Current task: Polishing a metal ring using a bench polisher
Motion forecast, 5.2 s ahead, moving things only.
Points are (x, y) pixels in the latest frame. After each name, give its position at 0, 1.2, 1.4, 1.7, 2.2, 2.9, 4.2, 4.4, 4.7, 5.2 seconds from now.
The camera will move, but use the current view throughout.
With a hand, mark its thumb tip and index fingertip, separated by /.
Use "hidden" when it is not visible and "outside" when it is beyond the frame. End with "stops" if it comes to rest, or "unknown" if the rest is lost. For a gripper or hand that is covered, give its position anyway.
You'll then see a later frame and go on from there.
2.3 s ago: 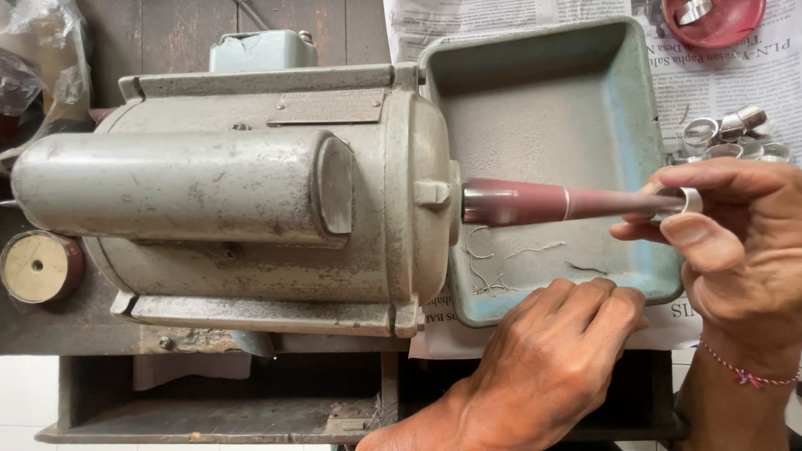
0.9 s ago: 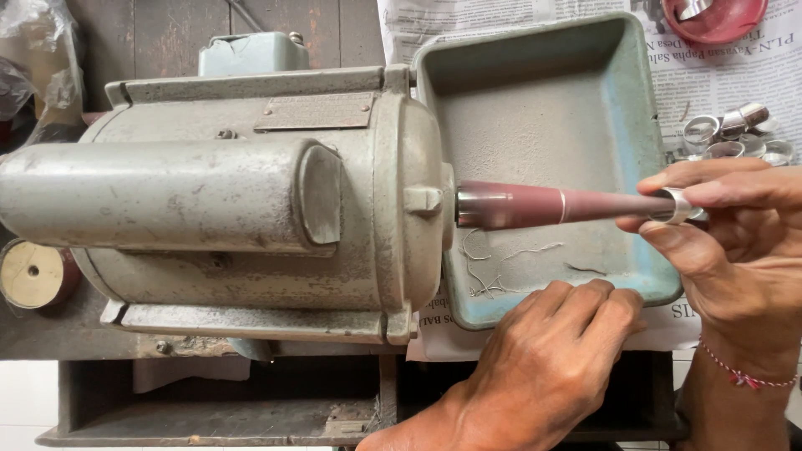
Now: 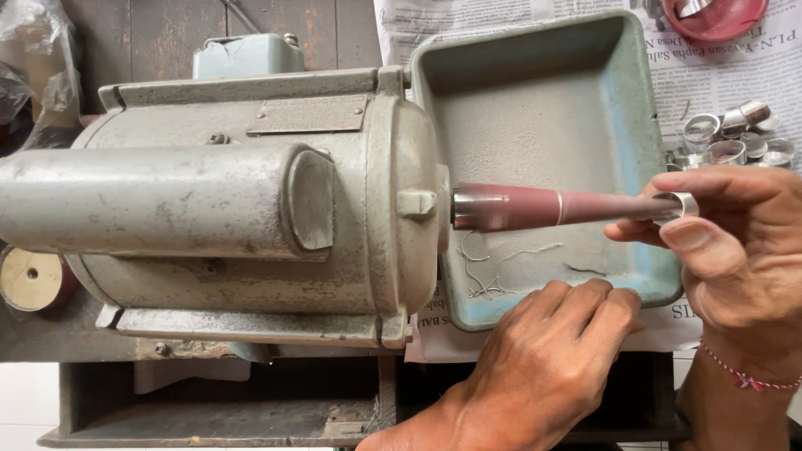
silver band ring: (684, 207) (673, 211) (667, 213) (669, 214) (673, 220) (670, 221) (660, 216) (649, 222) (648, 219) (661, 212)
right hand: (674, 216)/(667, 185) (660, 231)/(698, 196) (672, 234)/(705, 203) (667, 235)/(707, 210) (673, 237)/(698, 204) (660, 230)/(711, 222) (648, 226)/(704, 227) (646, 226)/(672, 214) (653, 232)/(668, 212) (657, 222)/(698, 215)

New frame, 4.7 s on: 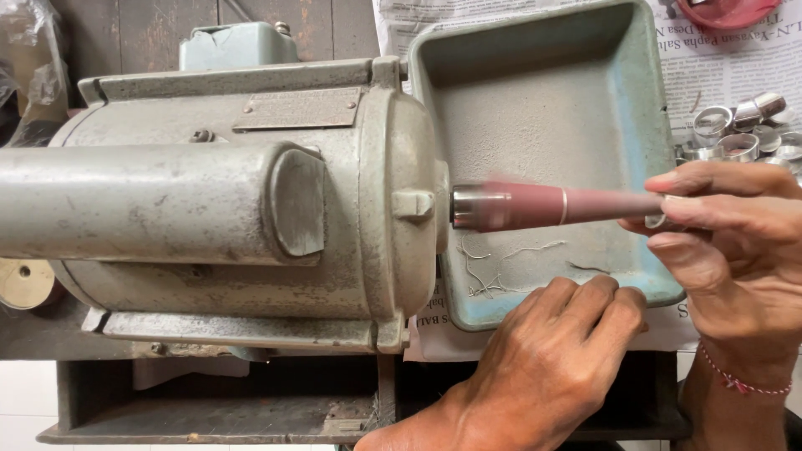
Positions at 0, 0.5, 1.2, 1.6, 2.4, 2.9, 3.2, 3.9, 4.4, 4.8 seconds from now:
silver band ring: (655, 218) (669, 211) (683, 220) (679, 213) (667, 217) (708, 198) (705, 252) (646, 314) (648, 324) (638, 318)
left hand: (617, 313)/(625, 310) (635, 312)/(624, 318) (633, 312)/(630, 306) (637, 309)/(628, 306) (619, 311)/(628, 308) (647, 316)/(639, 313) (658, 324)/(667, 296) (646, 350)/(645, 321) (645, 361)/(639, 340) (631, 352)/(608, 309)
right hand: (660, 232)/(676, 211) (665, 221)/(707, 214) (676, 236)/(723, 210) (658, 225)/(718, 208) (645, 219)/(711, 211) (692, 203)/(736, 194) (695, 251)/(735, 235) (662, 335)/(673, 303) (649, 339)/(669, 294) (651, 336)/(674, 299)

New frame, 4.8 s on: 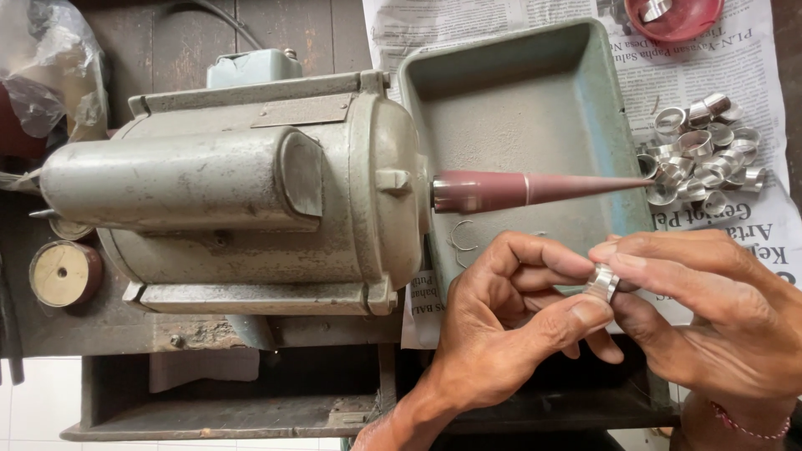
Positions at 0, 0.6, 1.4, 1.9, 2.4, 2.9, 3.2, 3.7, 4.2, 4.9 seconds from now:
silver band ring: (603, 283) (597, 277) (649, 191) (618, 191) (603, 193) (607, 197) (603, 189) stops
left hand: (595, 309)/(576, 276) (596, 300)/(572, 260) (587, 280)/(586, 249) (587, 274)/(594, 252) (588, 275)/(593, 253) (594, 279)/(605, 262) (598, 283)/(608, 268) (603, 286)/(613, 271) stops
right hand: (619, 302)/(632, 263) (629, 303)/(623, 266) (630, 200)/(664, 175) (607, 202)/(633, 171) (597, 189)/(618, 175) (608, 193)/(622, 176) (607, 184)/(619, 178) (605, 183)/(621, 179) (601, 197)/(623, 172) (608, 184)/(625, 178)

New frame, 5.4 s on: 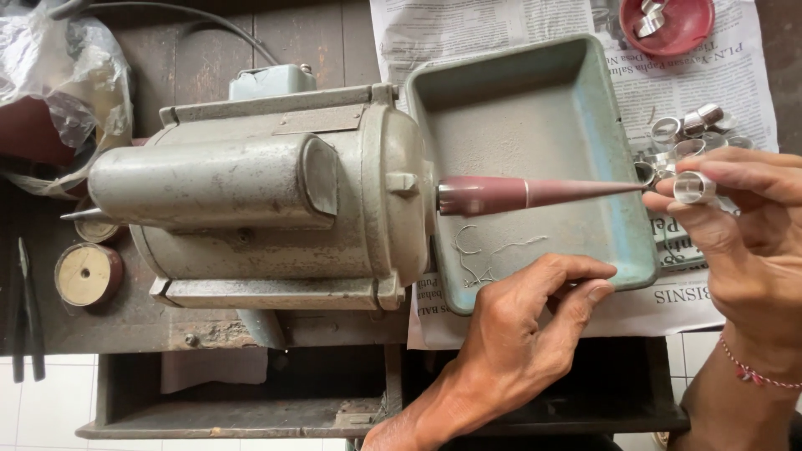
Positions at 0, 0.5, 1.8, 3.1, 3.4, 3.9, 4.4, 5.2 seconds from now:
silver band ring: (692, 188) (680, 192) (608, 188) (681, 203) (670, 195) (617, 198) (598, 193) (591, 193)
right hand: (676, 185)/(691, 178) (663, 204)/(692, 179) (596, 194)/(624, 180) (657, 213)/(694, 181) (656, 204)/(691, 171) (604, 208)/(624, 183) (587, 205)/(611, 169) (580, 205)/(604, 172)

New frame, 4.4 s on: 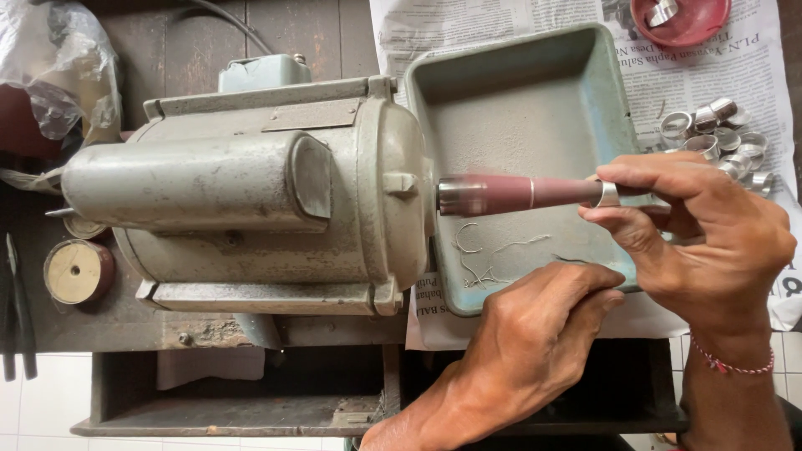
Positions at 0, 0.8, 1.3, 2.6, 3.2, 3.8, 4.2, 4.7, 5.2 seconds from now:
left hand: (614, 295)/(612, 284) (613, 298)/(613, 291) (615, 302)/(619, 293) (617, 301)/(618, 291) (613, 299)/(616, 293) (617, 300)/(614, 295) (613, 302)/(616, 296) (619, 309)/(615, 301) (618, 310)/(622, 298)
right hand: (595, 207)/(621, 169) (588, 206)/(614, 172) (589, 209)/(611, 176) (611, 192)/(647, 187) (596, 192)/(623, 175) (597, 195)/(624, 183) (599, 191)/(617, 180) (583, 208)/(615, 170) (583, 218)/(614, 175)

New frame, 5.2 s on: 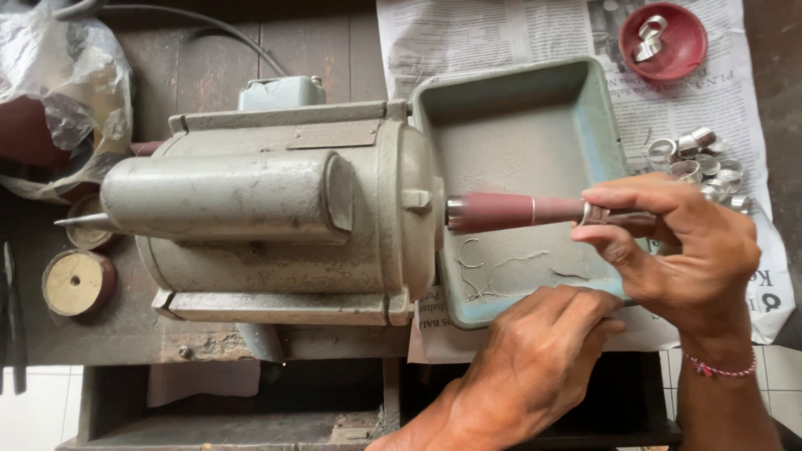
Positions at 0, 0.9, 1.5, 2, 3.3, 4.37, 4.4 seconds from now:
silver band ring: (593, 213) (587, 208) (579, 215) (684, 230) (705, 201) hidden hidden
shiny silver ring: (648, 49) (648, 49) (648, 49) (648, 49) (648, 49) (651, 24) (650, 26)
left hand: (611, 321)/(614, 310) (611, 313)/(608, 310) (604, 316)/(607, 310) (613, 322)/(612, 310) (615, 317)/(617, 308) (611, 319)/(604, 323) (612, 319)/(601, 328)
right hand: (577, 234)/(604, 195) (566, 243)/(579, 188) (556, 228)/(586, 192) (675, 244)/(677, 236) (672, 213)/(730, 200) (638, 59)/(641, 39) (637, 60)/(642, 45)

